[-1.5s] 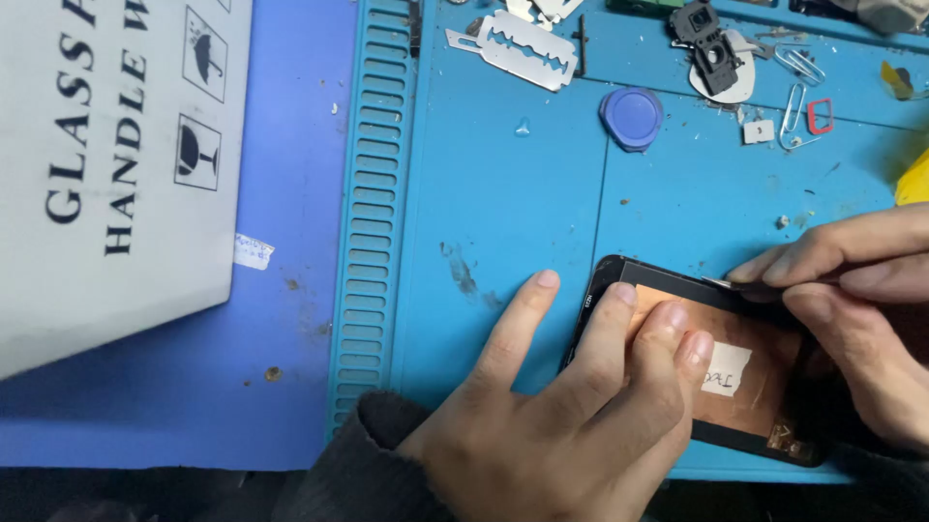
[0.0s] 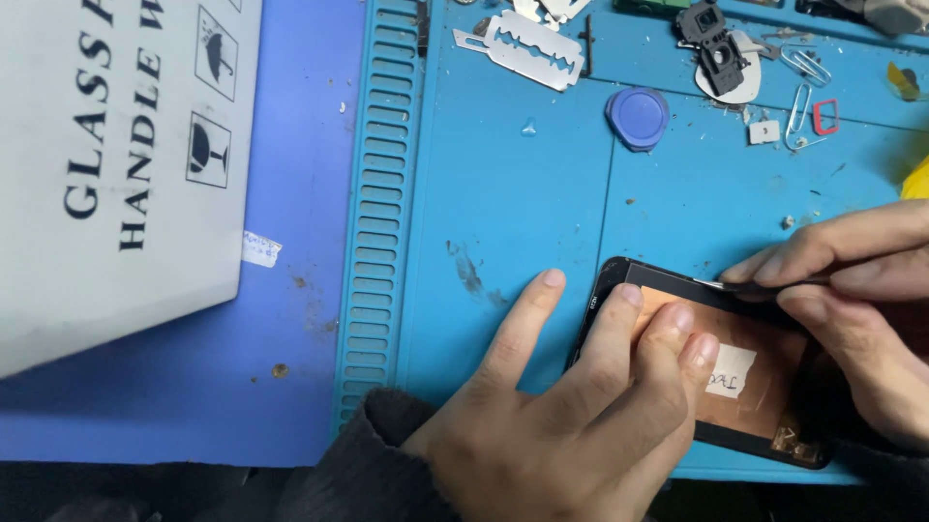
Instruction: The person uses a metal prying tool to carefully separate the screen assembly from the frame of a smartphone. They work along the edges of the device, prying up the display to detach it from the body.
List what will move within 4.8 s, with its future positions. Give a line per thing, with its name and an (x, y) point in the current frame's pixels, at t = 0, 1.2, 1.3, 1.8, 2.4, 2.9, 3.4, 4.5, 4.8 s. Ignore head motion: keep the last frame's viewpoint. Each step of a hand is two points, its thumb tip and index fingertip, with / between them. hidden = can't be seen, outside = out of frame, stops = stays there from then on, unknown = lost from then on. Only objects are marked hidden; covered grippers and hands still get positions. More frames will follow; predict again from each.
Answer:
black smartphone screen assembly with copper backing: (704, 364) (724, 359) (722, 360) (729, 366) (705, 370) stops
black-handled metal prying tool: (806, 286) (843, 300) (829, 306) (840, 300) (797, 282) (792, 281) (789, 280) (794, 280) (798, 277)
right hand: (797, 280)/(783, 289) (852, 293)/(816, 273) (826, 300)/(802, 284) (846, 289)/(826, 287) (788, 277)/(772, 272) (782, 279)/(775, 279) (776, 275)/(758, 280) (785, 276)/(780, 288) (778, 272)/(752, 274)

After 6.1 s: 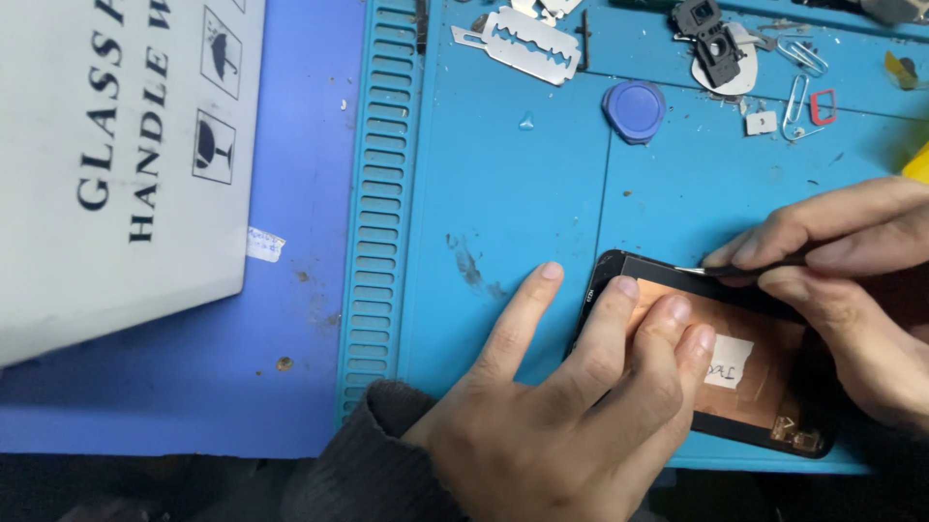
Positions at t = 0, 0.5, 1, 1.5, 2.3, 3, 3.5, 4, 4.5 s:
black smartphone screen assembly with copper backing: (704, 355) (701, 356) (698, 358) (701, 367) (697, 367) (704, 377) (700, 378) stops
black-handled metal prying tool: (791, 262) (786, 265) (788, 264) (813, 259) (776, 288) (778, 282) (780, 283) (787, 284) (780, 276)
left hand: (699, 342)/(703, 332) (684, 355)/(701, 337) (682, 363)/(698, 333) (686, 358)/(693, 354) (661, 399)/(677, 353) (674, 392)/(685, 366) (659, 410)/(679, 363) (659, 416)/(682, 363) (652, 410)/(674, 363)
right hand: (780, 264)/(811, 269) (785, 269)/(809, 265) (776, 258)/(762, 282) (814, 258)/(785, 245) (776, 284)/(770, 283) (762, 278)/(739, 276) (778, 278)/(748, 276) (777, 275)/(752, 280) (763, 271)/(742, 274)

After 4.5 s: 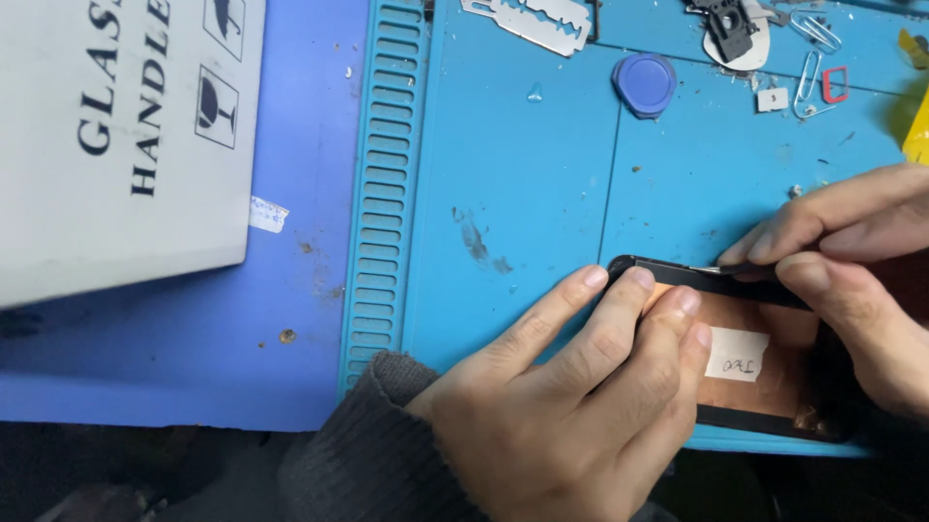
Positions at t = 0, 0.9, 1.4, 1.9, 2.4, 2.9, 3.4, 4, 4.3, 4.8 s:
right hand: (786, 251)/(763, 255) (779, 260)/(755, 263) (785, 254)/(763, 255) (784, 251)/(763, 252) (775, 260)/(753, 259) (780, 254)/(766, 255) (776, 252)/(757, 260) (774, 253)/(756, 257) (780, 251)/(757, 259) (767, 255)/(743, 259)

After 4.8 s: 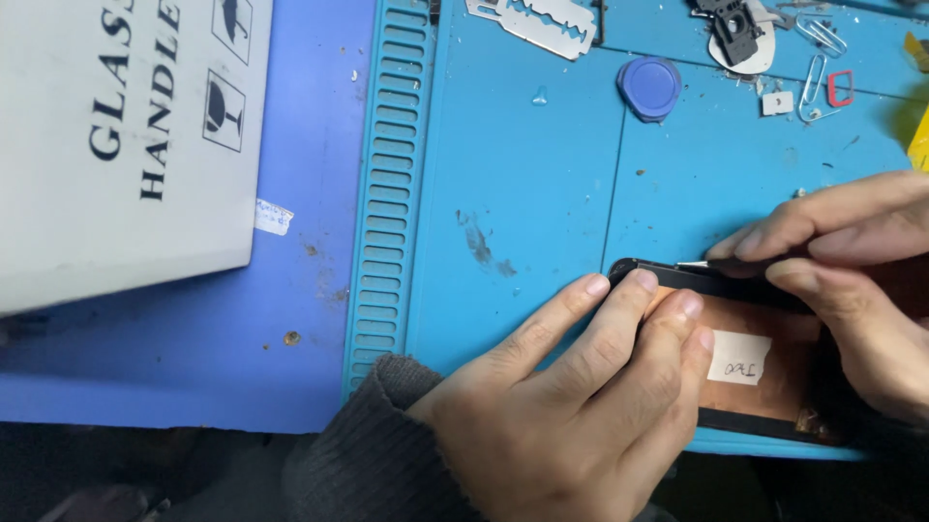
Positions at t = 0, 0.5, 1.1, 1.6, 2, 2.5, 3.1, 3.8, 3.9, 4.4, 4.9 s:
black smartphone screen assembly with copper backing: (726, 352) (729, 352) (725, 353) (726, 353) (727, 355) (726, 356) (725, 356) (740, 356) (745, 363) (784, 364) (781, 349)
black-handled metal prying tool: (793, 257) (791, 257) (799, 254) (793, 254) (798, 255) (792, 263) (796, 263) (848, 275) (856, 264) (837, 274) (823, 280)
left hand: (687, 380)/(704, 340) (687, 380)/(709, 337) (693, 359)/(699, 335) (693, 359)/(699, 335) (696, 361)/(701, 341) (691, 371)/(698, 345) (697, 363)/(695, 347) (709, 423)/(713, 396) (710, 422)/(709, 410) (699, 391)/(699, 362) (694, 356)/(703, 332)
right hand: (769, 254)/(746, 258) (784, 258)/(796, 257) (784, 252)/(775, 269) (790, 253)/(818, 249) (794, 252)/(767, 252) (778, 260)/(770, 261) (795, 266)/(806, 256) (857, 261)/(835, 265) (883, 258)/(848, 246) (848, 267)/(795, 272) (849, 287)/(860, 270)

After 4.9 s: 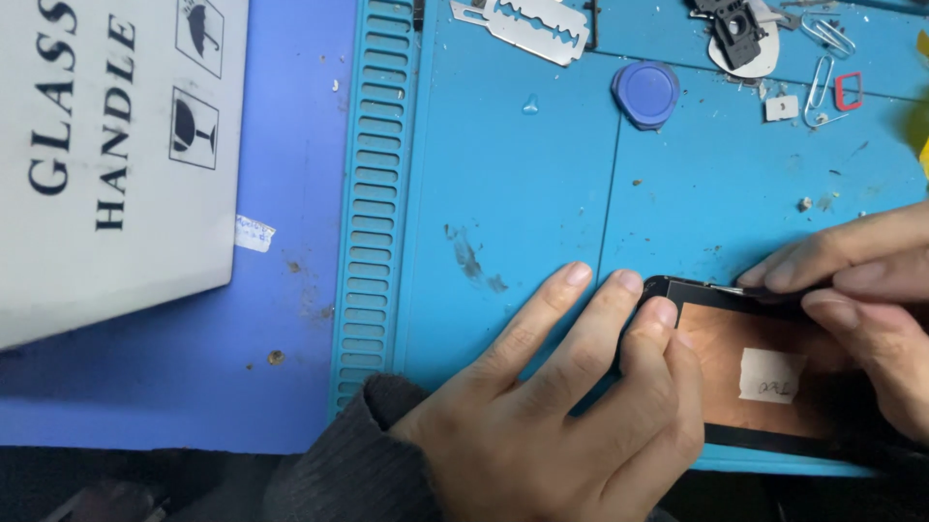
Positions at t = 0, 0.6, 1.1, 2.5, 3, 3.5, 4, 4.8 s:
black-handled metal prying tool: (817, 290) (817, 278) (814, 273) (808, 273) (806, 274) (803, 273) (809, 276) (801, 273)
right hand: (844, 298)/(855, 280) (842, 285)/(857, 269) (817, 275)/(783, 271) (794, 271)/(754, 276) (788, 277)/(756, 273) (781, 273)/(750, 276) (788, 274)/(751, 280) (786, 272)/(771, 285)

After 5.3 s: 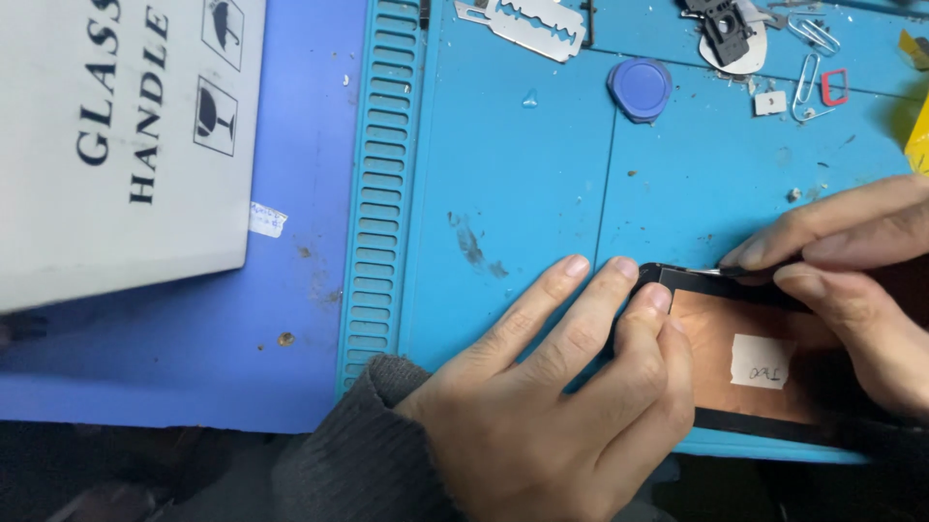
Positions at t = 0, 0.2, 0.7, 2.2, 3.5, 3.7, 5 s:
right hand: (780, 259)/(747, 267) (788, 255)/(752, 268) (803, 263)/(807, 258) (775, 264)/(740, 271) (775, 258)/(749, 268) (783, 263)/(745, 267) (780, 259)/(772, 273)

